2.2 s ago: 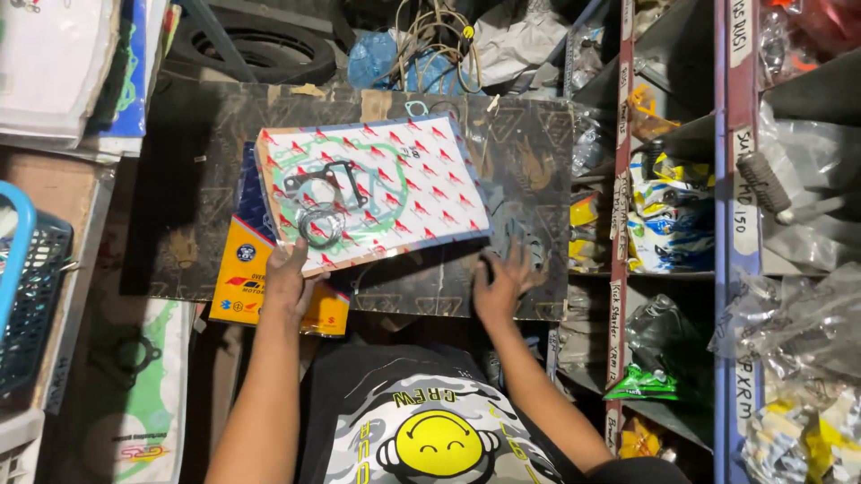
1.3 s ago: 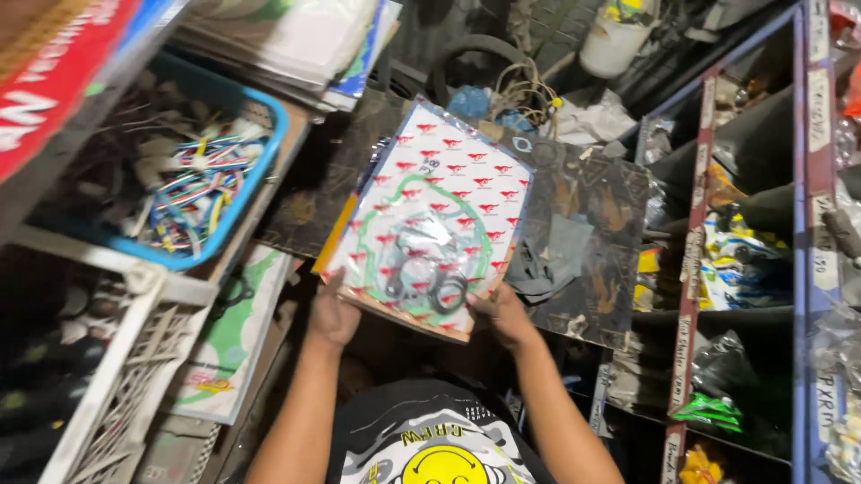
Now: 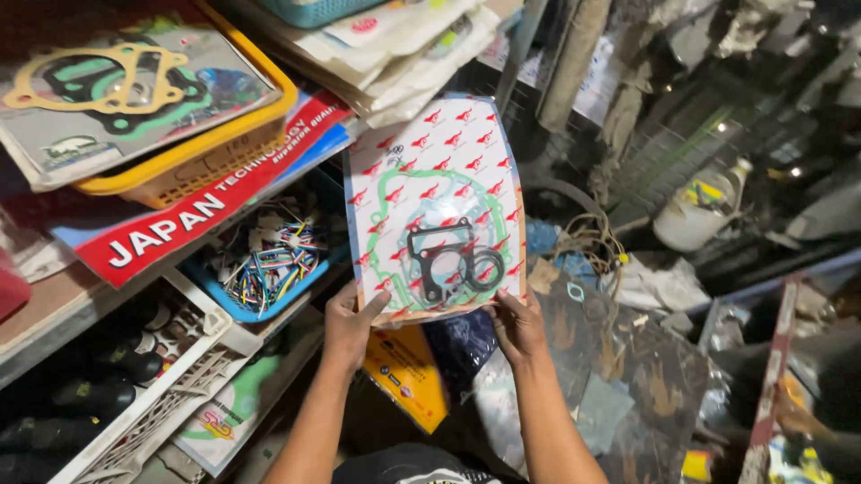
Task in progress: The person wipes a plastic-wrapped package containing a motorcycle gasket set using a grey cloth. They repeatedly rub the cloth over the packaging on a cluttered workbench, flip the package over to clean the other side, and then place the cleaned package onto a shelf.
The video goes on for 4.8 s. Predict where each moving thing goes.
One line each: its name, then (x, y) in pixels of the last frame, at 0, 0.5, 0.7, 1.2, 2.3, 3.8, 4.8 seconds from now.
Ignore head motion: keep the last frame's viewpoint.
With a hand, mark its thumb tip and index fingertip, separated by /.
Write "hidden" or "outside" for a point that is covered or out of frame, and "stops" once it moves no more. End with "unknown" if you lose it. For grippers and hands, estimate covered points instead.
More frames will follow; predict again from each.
large white gasket package with red logos: (435, 211) (419, 213) (422, 200) (396, 154) stops
large navy and yellow gasket package: (430, 360) (430, 360) (430, 360) (424, 323) (438, 316) (549, 393) (549, 370)
grey cloth: (601, 410) (601, 410) (601, 410) (601, 410) (568, 406) (625, 434) (603, 426)
left hand: (390, 292)/(377, 277) (407, 272)/(399, 258) (402, 250)/(391, 238) (397, 279)/(399, 276) (400, 324)/(387, 320) (470, 405)/(449, 408) (417, 341)/(391, 314)
right hand: (500, 290)/(510, 278) (452, 293)/(459, 259) (438, 259)/(440, 238) (431, 267)/(427, 267) (538, 432)/(574, 420) (590, 443)/(600, 439) (561, 426)/(583, 422)

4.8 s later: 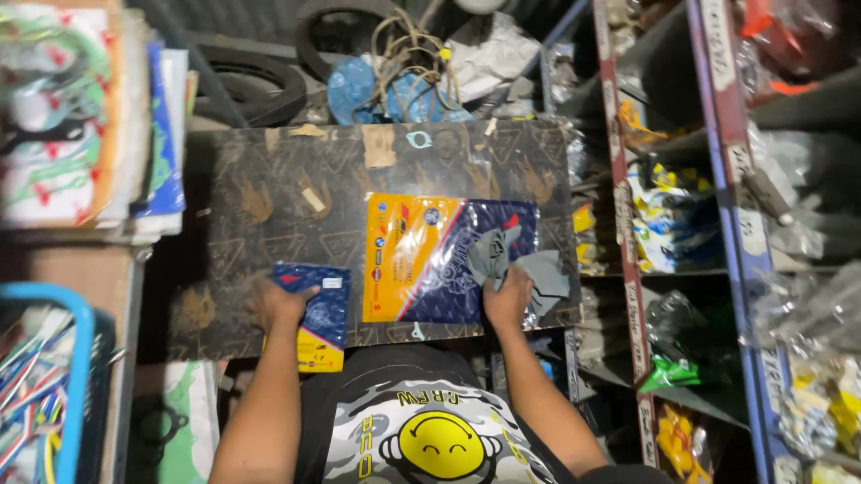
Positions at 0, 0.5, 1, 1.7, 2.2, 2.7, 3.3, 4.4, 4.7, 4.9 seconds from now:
small gasket package, navy and yellow with a white side: (308, 316) (380, 196) (442, 258) (457, 276) (465, 265) (450, 273) (453, 278) (454, 264) (447, 267) (454, 264)
grey cloth: (519, 269) (514, 268) (561, 269) (508, 255) (478, 255) (485, 237) (526, 253) (437, 257) (488, 253) (436, 248)
left hand: (317, 289)/(273, 279) (343, 220)/(357, 209) (419, 282)/(425, 255) (426, 291)/(435, 268) (429, 292)/(432, 275) (420, 294)/(422, 274) (414, 298)/(417, 274) (410, 296)/(413, 264) (408, 296)/(415, 267) (404, 295)/(407, 275)
right hand: (488, 279)/(505, 263) (494, 276)/(502, 268) (551, 289)/(563, 279) (484, 270)/(508, 247) (486, 276)/(489, 287) (464, 265)/(473, 244) (547, 237)/(543, 249) (437, 286)/(430, 269) (453, 279)/(466, 252) (439, 272)/(440, 251)

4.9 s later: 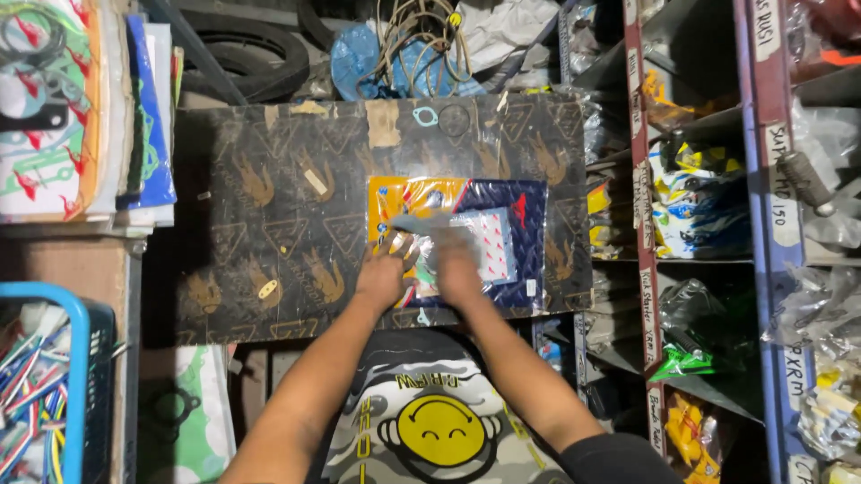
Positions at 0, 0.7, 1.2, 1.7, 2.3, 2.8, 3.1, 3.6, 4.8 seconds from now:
small gasket package, navy and yellow with a white side: (461, 250) (455, 250) (458, 249) (457, 247) (455, 250) (466, 242) (466, 237) (465, 227) (459, 246)
grey cloth: (441, 237) (493, 234) (451, 254) (441, 266) (487, 259) (497, 249) (460, 257) (443, 246) (457, 269)
left hand: (411, 282)/(413, 262) (410, 283)/(403, 240) (410, 279)/(403, 241) (408, 279)/(397, 254) (416, 282)/(399, 246) (430, 279)/(411, 244) (423, 279)/(407, 242) (416, 282)/(408, 243) (411, 277)/(405, 245)
right hand: (446, 259)/(447, 236) (464, 253)/(469, 233) (440, 279)/(440, 267) (433, 289)/(428, 271) (474, 273)/(476, 264) (483, 272)/(488, 249) (455, 282)/(450, 263) (448, 267)/(437, 253) (461, 276)/(462, 257)

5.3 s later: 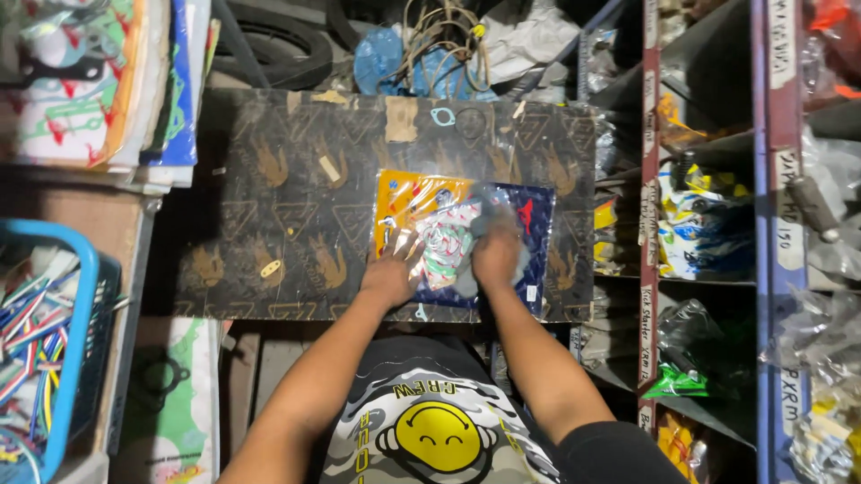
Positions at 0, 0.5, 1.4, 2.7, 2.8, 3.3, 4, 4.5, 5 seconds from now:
small gasket package, navy and yellow with a white side: (460, 242) (461, 245) (453, 234) (463, 242) (463, 245) (463, 231) (461, 222) (456, 215) (454, 218)
grey cloth: (494, 229) (500, 212) (501, 213) (485, 261) (528, 247) (522, 239) (493, 246) (510, 207) (478, 234)
left hand: (421, 277)/(420, 253) (412, 279)/(422, 247) (406, 277)/(419, 243) (405, 270)/(406, 257) (408, 267)/(403, 260) (416, 254)/(411, 239) (421, 252)/(407, 236) (410, 258)/(406, 246) (402, 257)/(403, 232)
right hand: (478, 240)/(484, 218) (515, 225)/(527, 190) (482, 228)/(490, 211) (476, 277)/(479, 243) (505, 267)/(517, 235) (497, 255)/(503, 235) (478, 271)/(478, 249) (489, 233)/(496, 203) (467, 261)/(471, 226)

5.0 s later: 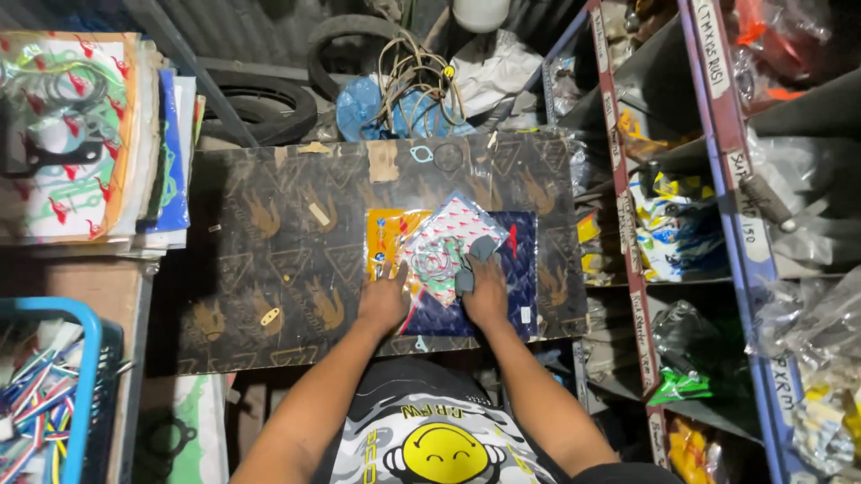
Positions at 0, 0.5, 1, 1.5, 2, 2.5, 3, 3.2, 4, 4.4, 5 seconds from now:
small gasket package, navy and yellow with a white side: (451, 249) (445, 261) (450, 266) (447, 267) (447, 268) (449, 274) (452, 265) (452, 263) (452, 275) (535, 232) (443, 269)
grey cloth: (475, 262) (464, 289) (442, 265) (480, 265) (416, 288) (468, 287) (473, 294) (480, 288) (488, 313) (535, 286) (475, 297)
left hand: (404, 291)/(403, 267) (410, 300)/(424, 273) (411, 328)/(411, 310) (405, 327)/(410, 312) (409, 324)/(409, 318) (404, 321)/(409, 313) (396, 321)/(406, 309) (399, 320)/(407, 302) (418, 319)/(414, 304) (415, 306)/(415, 296) (406, 294)/(406, 291)
right hand: (467, 289)/(467, 255) (475, 289)/(483, 264) (449, 279)/(434, 249) (454, 271)/(458, 247) (424, 302)/(419, 273) (460, 294)/(457, 272) (463, 307)/(459, 279) (462, 301)/(469, 274) (486, 282)/(493, 275) (534, 251)/(541, 244) (489, 282)/(495, 259)

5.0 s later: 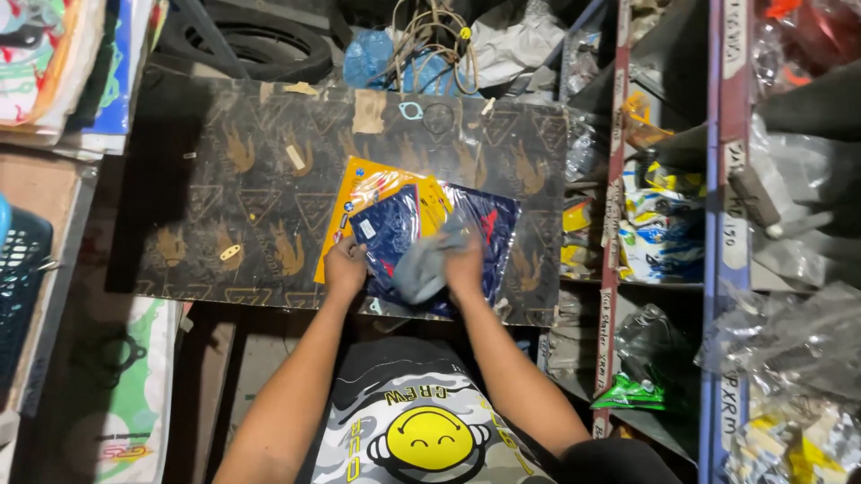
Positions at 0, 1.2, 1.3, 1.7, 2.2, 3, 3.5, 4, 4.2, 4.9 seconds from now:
small gasket package, navy and yellow with a white side: (404, 229) (392, 247) (392, 248) (391, 243) (388, 239) (390, 234) (396, 227) (394, 213) stops
grey cloth: (430, 262) (442, 242) (446, 238) (433, 222) (442, 220) (437, 250) (436, 253) (414, 252) (415, 252) (406, 253)
left hand: (363, 249)/(364, 246) (360, 255)/(362, 216) (357, 264)/(359, 219) (353, 270)/(352, 220) (351, 267)/(349, 218) (349, 264)/(348, 217) (350, 258)/(346, 219) (354, 254)/(343, 216) (355, 252)/(339, 215) (368, 253)/(342, 213)
right hand: (448, 250)/(458, 227) (438, 260)/(444, 231) (438, 258)/(444, 226) (412, 237)/(427, 212) (420, 239)/(439, 212) (419, 260)/(433, 241) (422, 262)/(433, 238) (401, 277)/(404, 250) (407, 269)/(407, 247) (416, 264)/(405, 243)

